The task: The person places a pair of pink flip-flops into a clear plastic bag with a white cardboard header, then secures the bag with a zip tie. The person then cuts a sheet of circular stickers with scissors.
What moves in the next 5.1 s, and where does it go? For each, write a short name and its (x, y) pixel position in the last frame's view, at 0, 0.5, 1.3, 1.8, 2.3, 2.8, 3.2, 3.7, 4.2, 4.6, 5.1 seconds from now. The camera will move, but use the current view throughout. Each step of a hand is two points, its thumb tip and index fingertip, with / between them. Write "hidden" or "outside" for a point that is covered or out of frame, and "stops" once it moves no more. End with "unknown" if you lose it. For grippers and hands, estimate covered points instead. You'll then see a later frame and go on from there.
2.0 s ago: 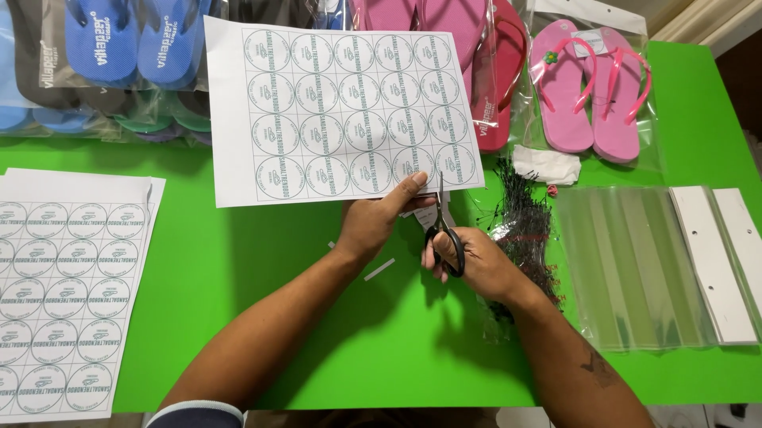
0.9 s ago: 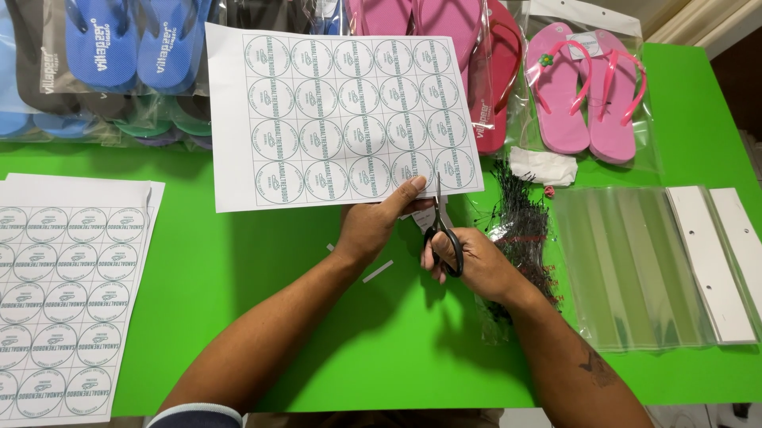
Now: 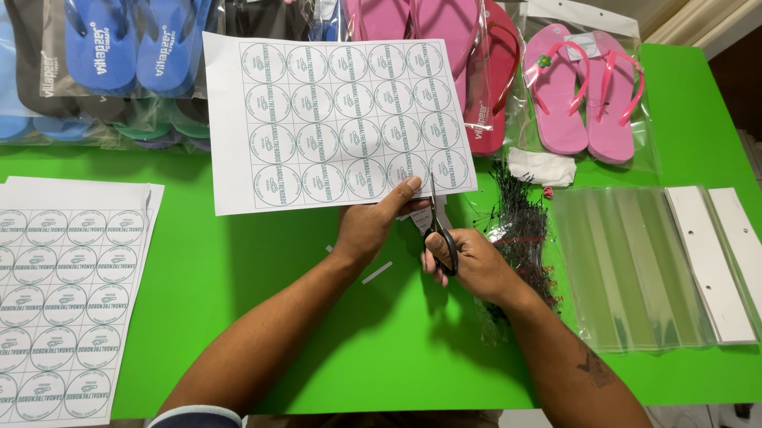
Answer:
white sheet of circular stickers: (341, 124) (338, 125) (338, 128) (336, 129) (343, 137) (342, 139) (341, 138) (341, 138) (342, 139) (342, 139) (347, 146)
left hand: (413, 195)/(409, 183) (414, 196)/(408, 182) (414, 197)/(406, 183) (412, 194)/(400, 184) (420, 203)/(405, 196) (417, 201)/(409, 194) (417, 199)/(409, 190) (417, 199)/(408, 193) (413, 197)/(407, 191) (412, 196)/(406, 195) (427, 196)/(411, 199)

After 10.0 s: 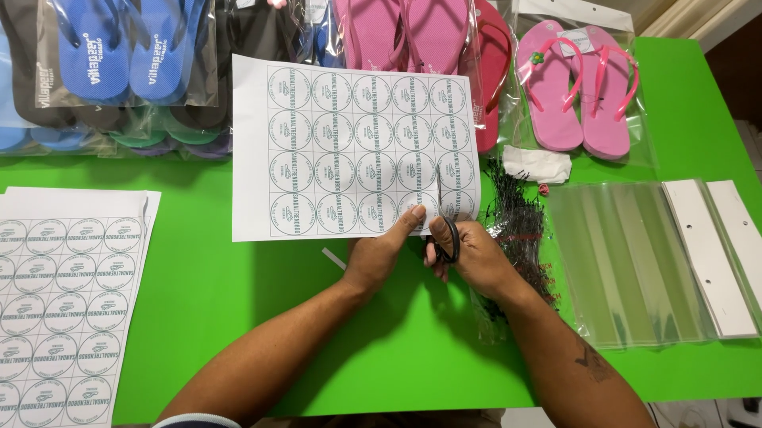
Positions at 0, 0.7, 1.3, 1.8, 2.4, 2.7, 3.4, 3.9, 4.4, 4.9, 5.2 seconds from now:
white sheet of circular stickers: (355, 152) (355, 154) (355, 154) (360, 153) (363, 153) (363, 153) (360, 154) (359, 154) (370, 155) stops
black-handled scissors: (442, 215) (441, 216) (440, 216) (444, 213) (449, 210) (448, 210) (447, 210) (447, 210) (457, 205) stops
left hand: (426, 206)/(407, 198) (424, 207)/(402, 194) (423, 204)/(402, 187) (427, 208)/(410, 195) (439, 215)/(425, 202) (436, 213)/(420, 198) (437, 216)/(416, 191) (433, 219)/(413, 194) (441, 226)/(419, 195) (438, 224)/(414, 190) (438, 217)/(420, 182)
right hand: (433, 216)/(429, 262) (429, 217)/(428, 262) (429, 217)/(431, 262) (434, 213)/(435, 259) (440, 211)/(438, 255) (437, 212)/(438, 256) (435, 213)/(437, 256) (434, 213)/(438, 257) (443, 208)/(445, 252) stops

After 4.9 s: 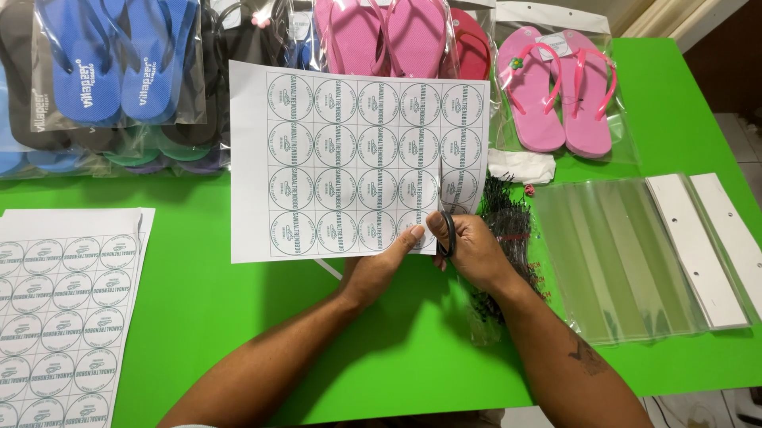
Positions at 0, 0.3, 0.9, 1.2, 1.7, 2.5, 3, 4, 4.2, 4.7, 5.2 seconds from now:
black-handled scissors: (443, 209) (443, 209) (444, 209) (443, 208) (442, 208) (451, 202) (450, 202) (459, 197) stops
left hand: (424, 228)/(401, 195) (422, 220)/(404, 188) (424, 222)/(407, 190) (427, 223)/(405, 192) (425, 223)/(408, 194) (431, 227)/(413, 197) (433, 228)/(408, 194) (443, 227)/(418, 201) stops
right hand: (430, 212)/(440, 255) (430, 212)/(439, 255) (430, 213)/(437, 254) (430, 213)/(436, 254) (430, 214)/(437, 253) (440, 205)/(443, 252) (437, 207)/(441, 249) (445, 198)/(446, 247) stops

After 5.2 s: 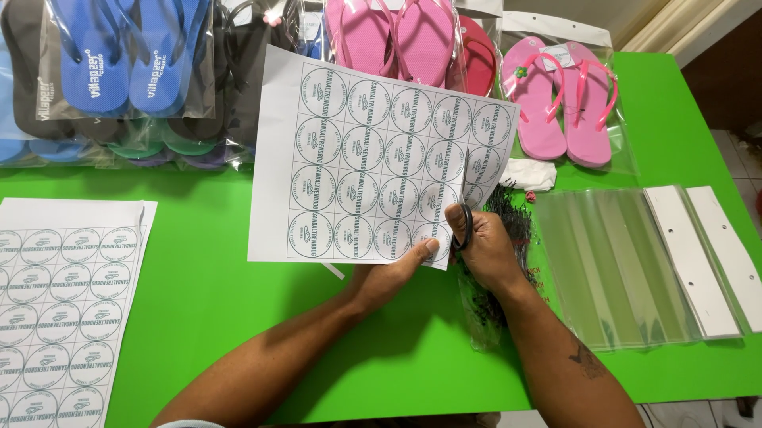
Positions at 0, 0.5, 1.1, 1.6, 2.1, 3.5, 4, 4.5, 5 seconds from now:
white sheet of circular stickers: (380, 165) (379, 166) (393, 152) (405, 162) (398, 194) (327, 244) (331, 246) (338, 251) (338, 253)
black-handled scissors: (462, 201) (462, 202) (476, 192) (468, 204) (440, 242) (402, 262) (410, 255) (423, 252) (419, 253)
left hand: (449, 230)/(423, 201) (445, 233)/(418, 199) (334, 217)/(338, 186) (241, 99)/(244, 73) (396, 164)/(392, 100) (355, 203)/(361, 200) (367, 200)/(367, 193) (378, 203)/(379, 190) (377, 205)/(378, 189)
right hand: (451, 205)/(450, 250) (453, 205)/(452, 248) (463, 195)/(461, 239) (447, 217)/(466, 249) (412, 272)/(448, 262) (383, 286)/(406, 294) (391, 278)/(418, 288) (413, 272)/(435, 291) (407, 269)/(430, 290)

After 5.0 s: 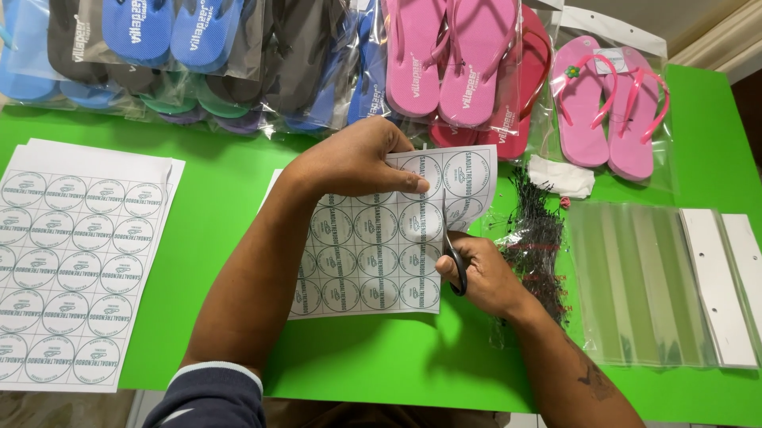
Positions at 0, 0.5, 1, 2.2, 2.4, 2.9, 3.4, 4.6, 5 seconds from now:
white sheet of circular stickers: (371, 234) (371, 233) (372, 232) (373, 231) (374, 232) (375, 244) (375, 245) (373, 245) (373, 257)
left hand: (419, 190)/(420, 173) (419, 188)/(419, 171) (421, 187)/(419, 171) (420, 185)/(418, 171) (418, 178)/(418, 169) (421, 192)/(419, 187) (419, 189)/(416, 180) (420, 182)/(418, 174) (422, 191)/(420, 192)

